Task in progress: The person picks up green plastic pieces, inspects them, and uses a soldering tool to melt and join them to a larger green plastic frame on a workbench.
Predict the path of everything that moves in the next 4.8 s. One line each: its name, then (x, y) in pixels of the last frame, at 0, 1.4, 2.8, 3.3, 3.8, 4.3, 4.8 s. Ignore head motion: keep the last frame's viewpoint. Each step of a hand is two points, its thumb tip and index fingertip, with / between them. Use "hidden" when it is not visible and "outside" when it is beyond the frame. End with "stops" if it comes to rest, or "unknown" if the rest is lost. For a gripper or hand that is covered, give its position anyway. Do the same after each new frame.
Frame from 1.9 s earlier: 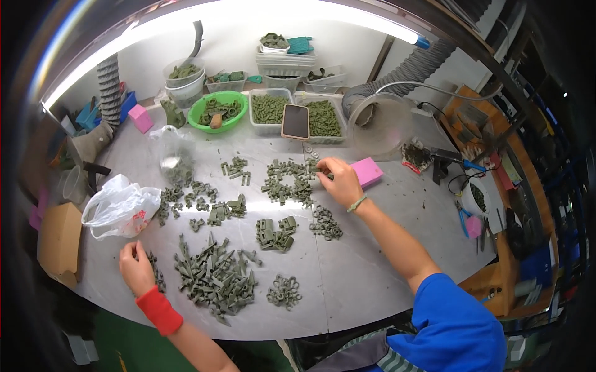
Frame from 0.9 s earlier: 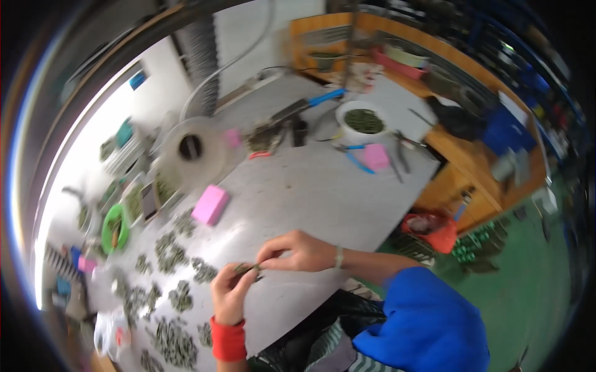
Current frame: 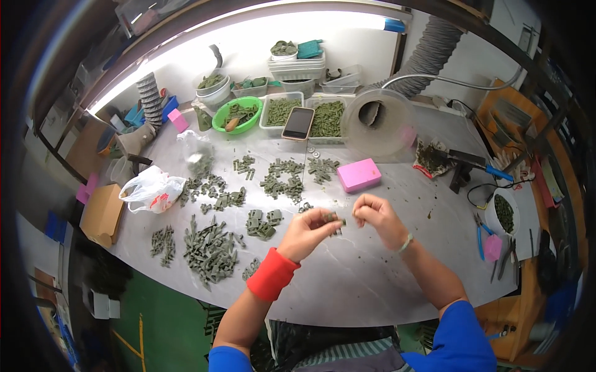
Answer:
small branched green plastic piece: hidden (314, 187) (283, 228) (287, 227) (297, 241) (305, 244) (302, 246)
left hand: (339, 225)/(338, 221) (235, 295)/(234, 287) (285, 240)/(279, 225) (288, 239)/(285, 228) (290, 248)/(286, 236) (291, 247)/(284, 238) (301, 256)/(297, 245)
right hand: (355, 216)/(354, 218) (311, 179)/(315, 175) (298, 235)/(291, 210) (303, 241)/(296, 226) (307, 244)/(305, 236) (317, 244)/(313, 239) (314, 253)/(309, 240)

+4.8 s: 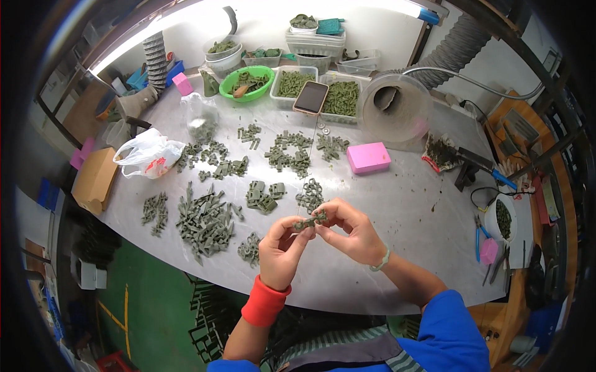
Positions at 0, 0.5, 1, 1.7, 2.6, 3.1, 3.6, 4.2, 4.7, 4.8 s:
large green plastic frame: hidden hidden hidden hidden (192, 272) (192, 272) (195, 265) (155, 323) (172, 299) (170, 280)
small branched green plastic piece: (310, 222) (308, 220) (310, 220) (325, 168) hidden hidden hidden hidden hidden hidden
left hand: (308, 233)/(305, 221) (307, 232)/(307, 225) (309, 232)/(309, 225) (296, 263)/(297, 256) (234, 352)/(232, 353) (222, 307)/(221, 306) (204, 273)/(206, 281) (151, 365)/(149, 357) (135, 337)/(136, 329) (108, 321)/(116, 313)
right hand: (321, 231)/(318, 217) (319, 234)/(316, 226) (320, 235)/(316, 227) (329, 175)/(329, 176) (284, 290)/(288, 281) (279, 289)/(286, 284) (286, 298)/(291, 294) (278, 294)/(286, 291) (245, 314)/(256, 308) (275, 293)/(277, 285)

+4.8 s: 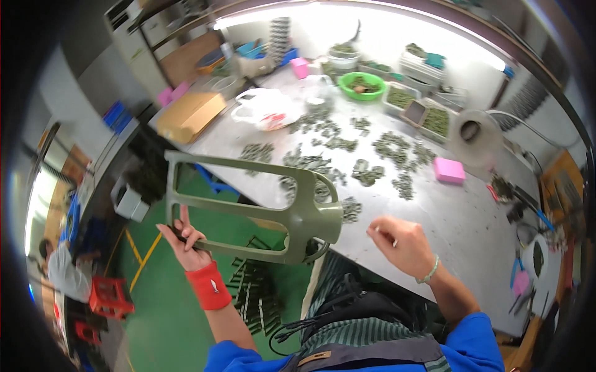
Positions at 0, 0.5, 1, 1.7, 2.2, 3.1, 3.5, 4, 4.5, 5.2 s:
large green plastic frame: (259, 212) (467, 173) (462, 182) (465, 179) (456, 180) (470, 231) (463, 238) (458, 243) (457, 237) (457, 237)
left hand: (162, 227)/(178, 222) (463, 128)/(458, 147) (433, 210)/(432, 197) (432, 213)/(426, 202) (435, 194)/(435, 204) (442, 218)/(448, 230) (439, 247)/(439, 256) (432, 259)/(430, 266) (416, 193)/(411, 194) (434, 140)/(435, 136)
right hand: (371, 237)/(375, 231) (475, 199)/(481, 192) (454, 229)/(463, 211) (484, 202)/(489, 199) (473, 211)/(473, 209) (500, 259)/(494, 244) (548, 222)/(541, 227) (547, 215)/(543, 215) (548, 214)/(545, 212) (542, 228)/(540, 224)

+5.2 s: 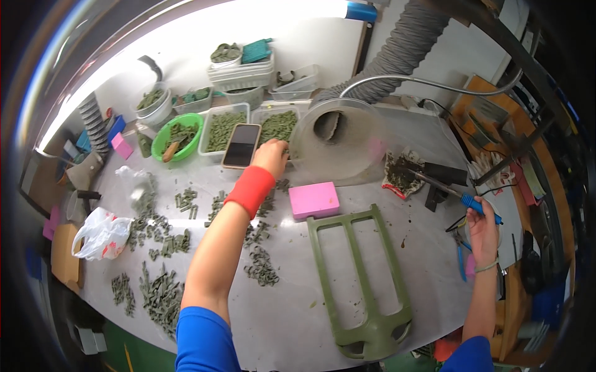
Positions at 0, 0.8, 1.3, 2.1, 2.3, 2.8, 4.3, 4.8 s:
blue-handled soldering iron: (452, 193) (451, 197) (451, 199) (454, 211) (447, 236) (451, 272) (383, 353) (369, 360)
few short green plastic bits: hidden (275, 199) (275, 229) stops
tiny green plastic filler piece: hidden hidden hidden (310, 306) hidden hidden (320, 317) (328, 313)
left hand: (286, 157)/(285, 150) (272, 205)/(272, 196) (259, 239)/(261, 233) (299, 307)/(307, 304) (298, 323)/(308, 318) (285, 330)/(290, 328) (314, 321)/(315, 317) (323, 317)/(322, 314)
right hand: (485, 204)/(480, 198) (486, 210)/(479, 203) (484, 211)/(478, 204) (496, 224)/(486, 219) (496, 244)/(487, 240) (496, 275)/(487, 269) (440, 347)/(436, 341) (425, 356)/(422, 350)

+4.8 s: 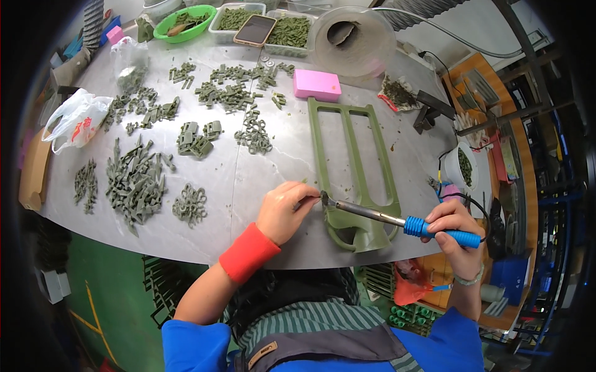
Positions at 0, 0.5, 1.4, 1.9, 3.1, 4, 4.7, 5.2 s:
large green plastic frame: (359, 175) (359, 175) (380, 165) (363, 136) (366, 143) (358, 142) stops
blue-handled soldering iron: (389, 219) (421, 190) (486, 190) (451, 190) (464, 193) (462, 184) (465, 185) (467, 177)
left hand: (314, 200)/(314, 195) (277, 200)/(282, 187) (376, 145)/(386, 124) (337, 107)/(331, 91) (334, 117)/(332, 102) (323, 117)/(324, 100) (315, 121)/(310, 106) (309, 116)/(304, 101)
right hand: (436, 236)/(431, 228) (478, 208)/(472, 198) (510, 223)/(505, 214) (476, 222)/(471, 215) (485, 224)/(479, 218) (487, 213)/(481, 206) (492, 214)/(486, 209) (496, 203)/(488, 199)

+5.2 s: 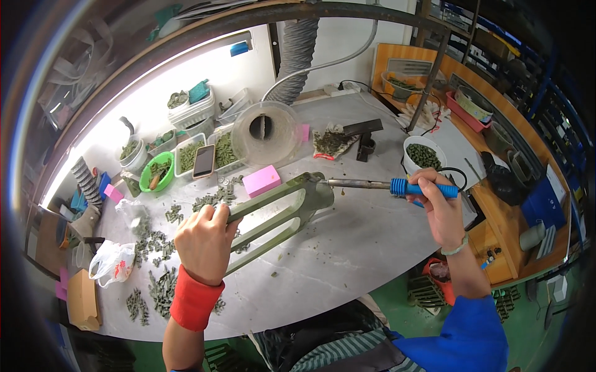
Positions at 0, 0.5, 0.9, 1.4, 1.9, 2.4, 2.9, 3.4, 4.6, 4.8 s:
large green plastic frame: (270, 223) (268, 223) (265, 226) (264, 228) (261, 247) (262, 249) (260, 247) (259, 247) (304, 233) (321, 231)
blue-handled soldering iron: (377, 185) (367, 186) (364, 178) (368, 182) (352, 215) (356, 217) (357, 216) (360, 214) (409, 179) (411, 176)
left hand: (236, 223)/(224, 219) (233, 224)/(221, 218) (222, 228)/(211, 220) (224, 223)/(209, 223) (214, 241)/(203, 247) (217, 247)/(207, 258) (216, 246)/(208, 257) (214, 246)/(206, 256) (270, 211)/(263, 205) (289, 201)/(288, 192)
right hand: (423, 183)/(414, 185) (416, 180)/(407, 182) (410, 170)/(400, 174) (414, 178)/(405, 180) (390, 218)/(386, 219) (392, 220)/(387, 221) (393, 220)/(390, 220) (396, 216)/(391, 218) (451, 187)/(445, 186) (451, 183)/(445, 182)

